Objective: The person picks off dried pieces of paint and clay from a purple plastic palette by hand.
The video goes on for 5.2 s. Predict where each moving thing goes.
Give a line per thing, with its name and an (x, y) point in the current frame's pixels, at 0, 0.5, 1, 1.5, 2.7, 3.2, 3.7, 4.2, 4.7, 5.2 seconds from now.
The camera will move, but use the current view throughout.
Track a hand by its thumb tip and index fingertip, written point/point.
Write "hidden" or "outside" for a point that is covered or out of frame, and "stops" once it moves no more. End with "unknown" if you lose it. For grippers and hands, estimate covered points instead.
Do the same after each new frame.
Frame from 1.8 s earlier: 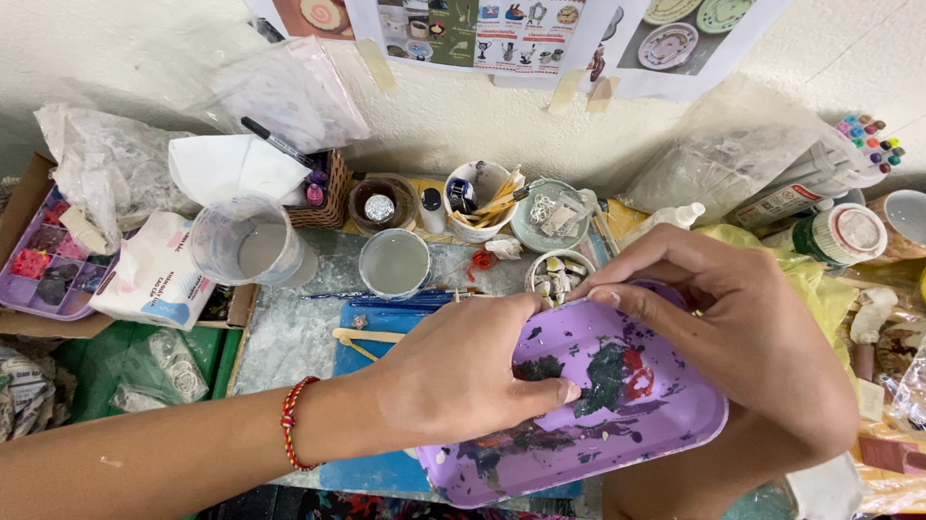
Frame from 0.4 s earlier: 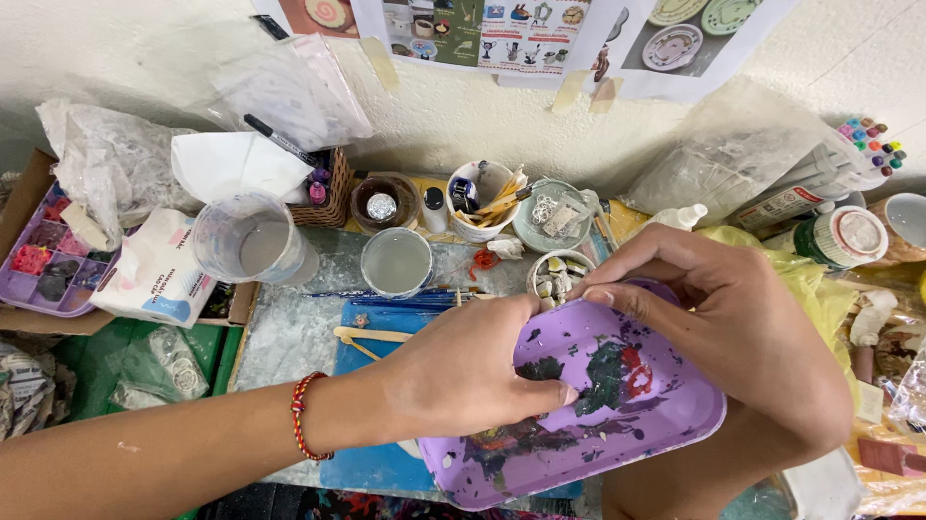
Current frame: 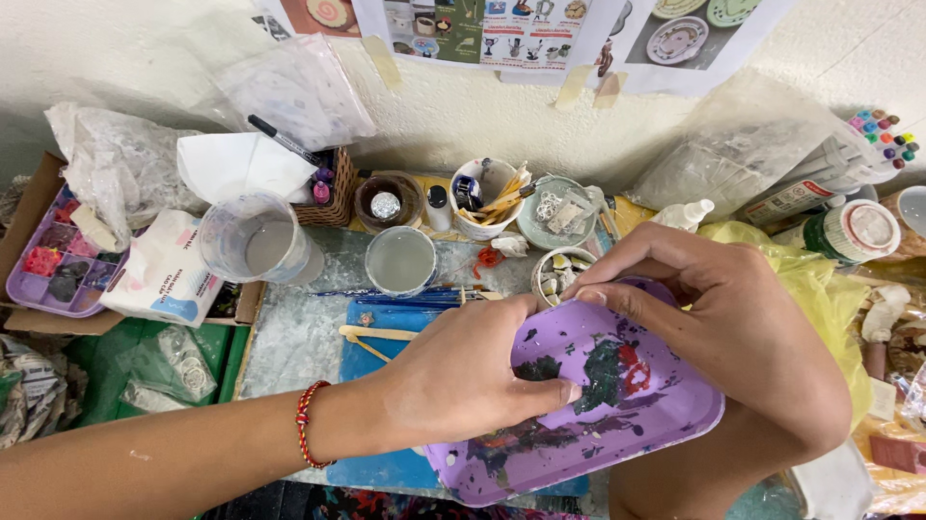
purple plastic palette: (576, 393) (558, 376) (525, 306) (540, 305) (542, 307) (540, 304) (522, 298) (506, 300) stops
left hand: (568, 399)/(547, 344) (561, 377)/(527, 336) (519, 285)/(507, 220) (536, 285)/(533, 200) (540, 290)/(533, 210) (532, 289)/(529, 216) (512, 283)/(511, 210) (504, 281)/(519, 206) (506, 287)/(521, 217) (498, 283)/(518, 207)
right hand: (602, 296)/(593, 281) (606, 259)/(593, 246) (555, 287)/(569, 253) (580, 280)/(587, 249) (587, 272)/(596, 243) (572, 255)/(577, 229) (563, 271)/(552, 239) (542, 261)/(546, 242) (554, 283)/(544, 250) (570, 300)/(535, 263)

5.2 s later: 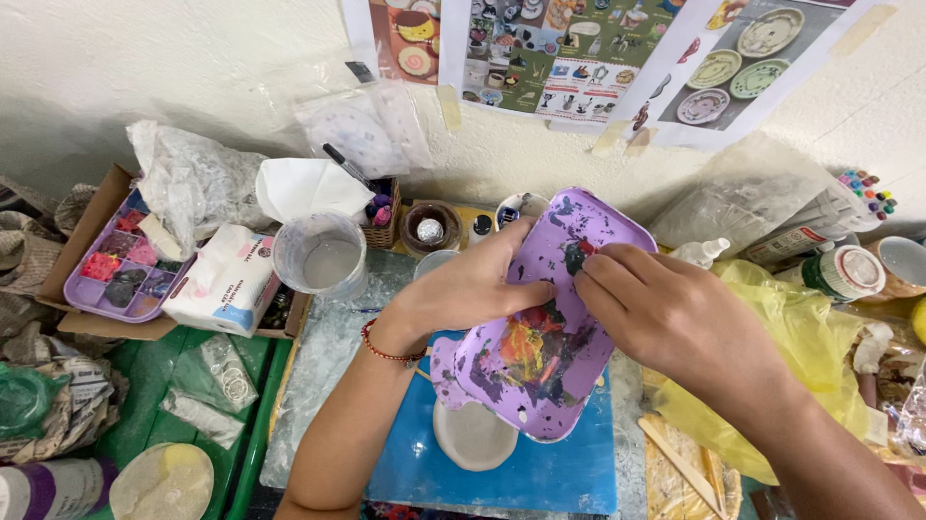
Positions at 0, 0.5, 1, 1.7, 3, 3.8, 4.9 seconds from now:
purple plastic palette: (557, 315) (555, 321) (558, 320) (564, 326) (586, 348) (618, 345) (672, 406)
left hand: (555, 296)/(571, 233) (559, 303)/(572, 239) (557, 306)/(575, 234) (562, 311)/(580, 246) (581, 333)/(588, 272) (628, 336)/(622, 287) (692, 400)/(672, 316)
right hand: (622, 313)/(593, 279) (607, 294)/(611, 270) (631, 320)/(596, 282) (600, 307)/(613, 288) (655, 290)/(671, 275) (798, 365)/(777, 348) (692, 429)/(709, 393)

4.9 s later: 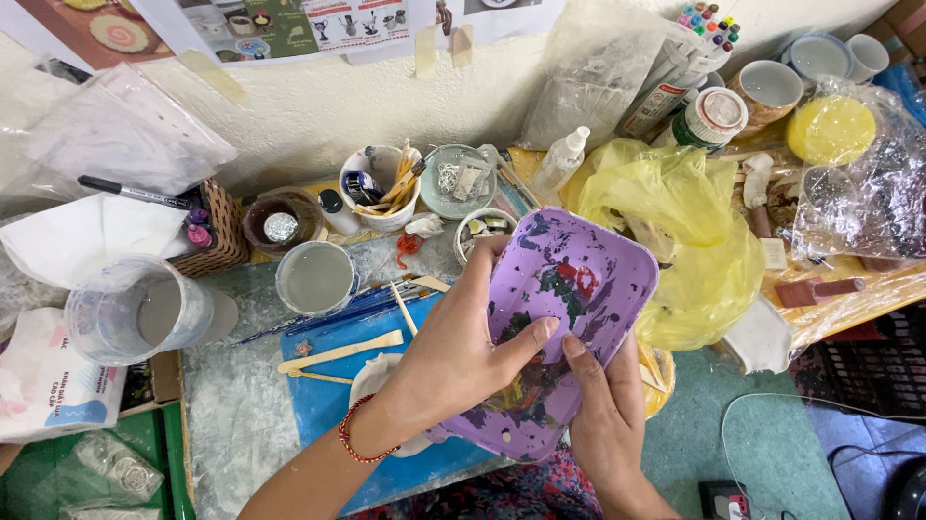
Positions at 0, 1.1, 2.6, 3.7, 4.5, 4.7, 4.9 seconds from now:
purple plastic palette: (547, 332) (549, 327) (554, 338) (558, 343) (558, 343) (562, 346) (563, 349)
left hand: (552, 326)/(516, 243) (557, 318)/(519, 247) (574, 339)/(531, 245) (568, 337)/(548, 257) (567, 340)/(549, 266) (574, 342)/(555, 270) (571, 347)/(551, 267)
right hand: (577, 344)/(586, 299) (579, 333)/(585, 293) (576, 379)/(603, 317) (577, 396)/(614, 320) (577, 402)/(617, 330) stops

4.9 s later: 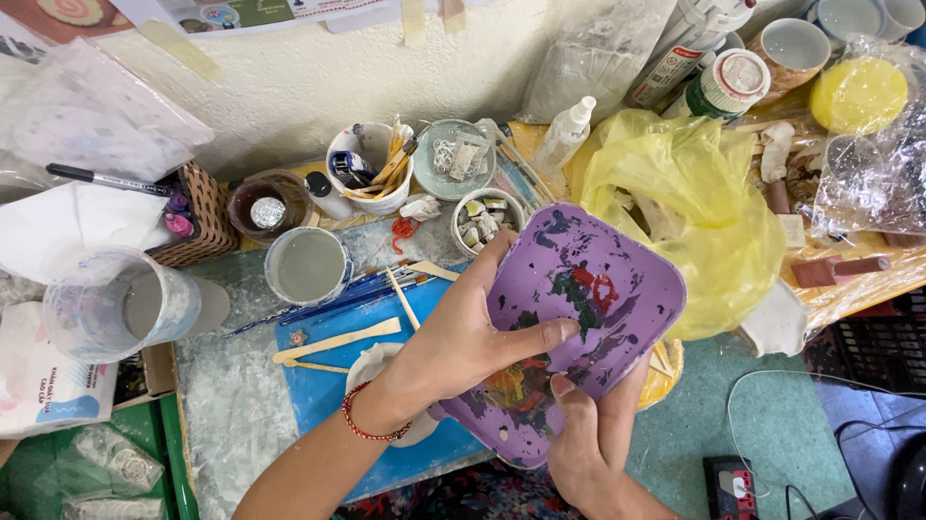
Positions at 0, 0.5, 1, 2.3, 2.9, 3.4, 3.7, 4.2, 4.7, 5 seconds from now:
purple plastic palette: (561, 334) (561, 336) (570, 325) (581, 322) (562, 340) (558, 340) (554, 339) (557, 342) stops
left hand: (569, 333)/(549, 249) (569, 338)/(545, 246) (569, 324)/(541, 237) (570, 321)/(534, 248) (559, 316)/(531, 243) (554, 319)/(541, 257) (555, 312)/(545, 256) (555, 320)/(542, 258) (557, 319)/(544, 257) (550, 309)/(547, 258)
right hand: (573, 393)/(615, 312) (574, 390)/(622, 316) (590, 355)/(596, 310) (601, 326)/(593, 301) (595, 317)/(603, 249) (586, 324)/(605, 264) (587, 322)/(614, 278) (595, 323)/(609, 255) (593, 321)/(619, 279) (591, 307)/(619, 278)

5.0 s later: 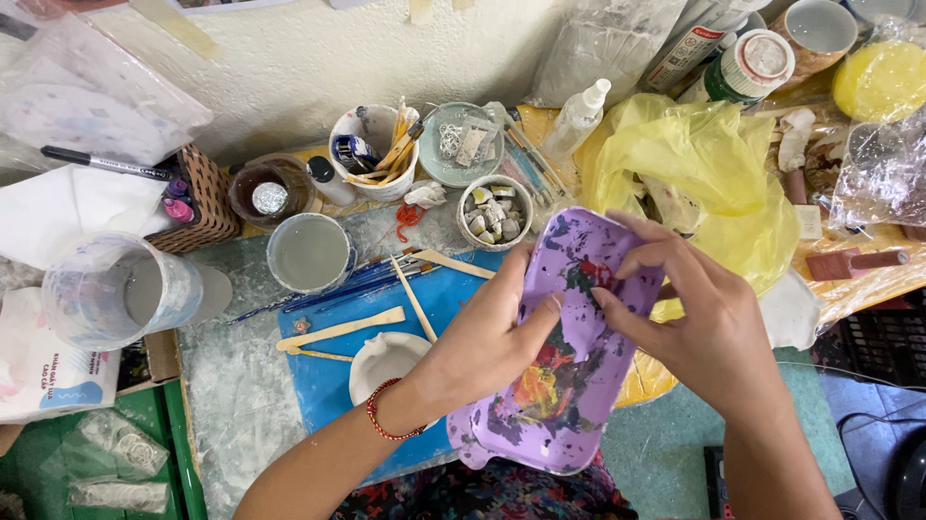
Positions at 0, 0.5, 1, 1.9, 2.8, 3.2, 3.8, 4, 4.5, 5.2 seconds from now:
purple plastic palette: (570, 338) (594, 311) (597, 320) (593, 317) (595, 317) (594, 319) (603, 335) (603, 346) (591, 333) (589, 335)
left hand: (558, 300)/(555, 248) (554, 301)/(551, 244) (557, 317)/(545, 250) (558, 316)/(547, 248) (554, 314)/(548, 250) (552, 315)/(545, 251) (560, 327)/(551, 246) (561, 332)/(558, 252) (549, 317)/(544, 239) (550, 323)/(552, 247)
right hand: (600, 299)/(630, 270) (597, 322)/(597, 290) (588, 337)/(591, 311) (581, 322)/(599, 306) (584, 349)/(602, 327) (600, 376)/(613, 351) (620, 396)/(625, 339) (625, 378)/(609, 352) (623, 385)/(616, 360) (613, 362)/(615, 338)

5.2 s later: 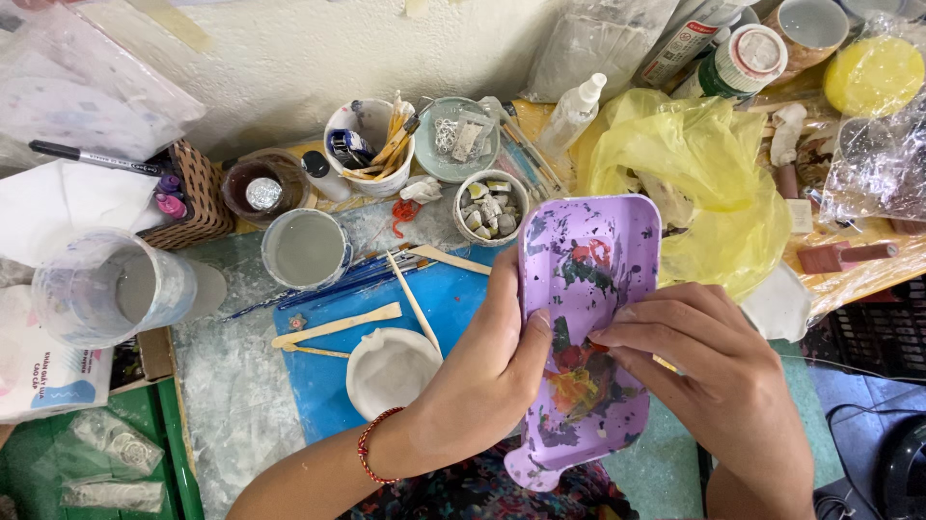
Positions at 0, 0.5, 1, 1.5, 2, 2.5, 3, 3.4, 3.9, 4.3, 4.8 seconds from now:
purple plastic palette: (587, 328) (596, 326) (586, 312) (586, 312) (595, 327) (599, 331) (599, 332) (601, 331) (600, 310) (608, 310) (612, 308)
left hand: (548, 316)/(549, 240) (555, 320)/(548, 241) (548, 293)/(539, 221) (558, 303)/(533, 219) (566, 309)/(543, 224) (566, 319)/(546, 229) (572, 321)/(553, 229) (558, 325)/(537, 231) (542, 314)/(546, 230) (556, 333)/(540, 233) (569, 337)/(547, 232)
right hand: (612, 355)/(613, 331) (610, 353)/(610, 328) (715, 250)/(732, 240) (666, 257)/(675, 242) (657, 311)/(670, 259) (660, 318)/(678, 270) (660, 320)/(677, 270) (661, 319)/(678, 268) (652, 301)/(734, 258) (586, 332)/(603, 309) (602, 329)/(609, 315)

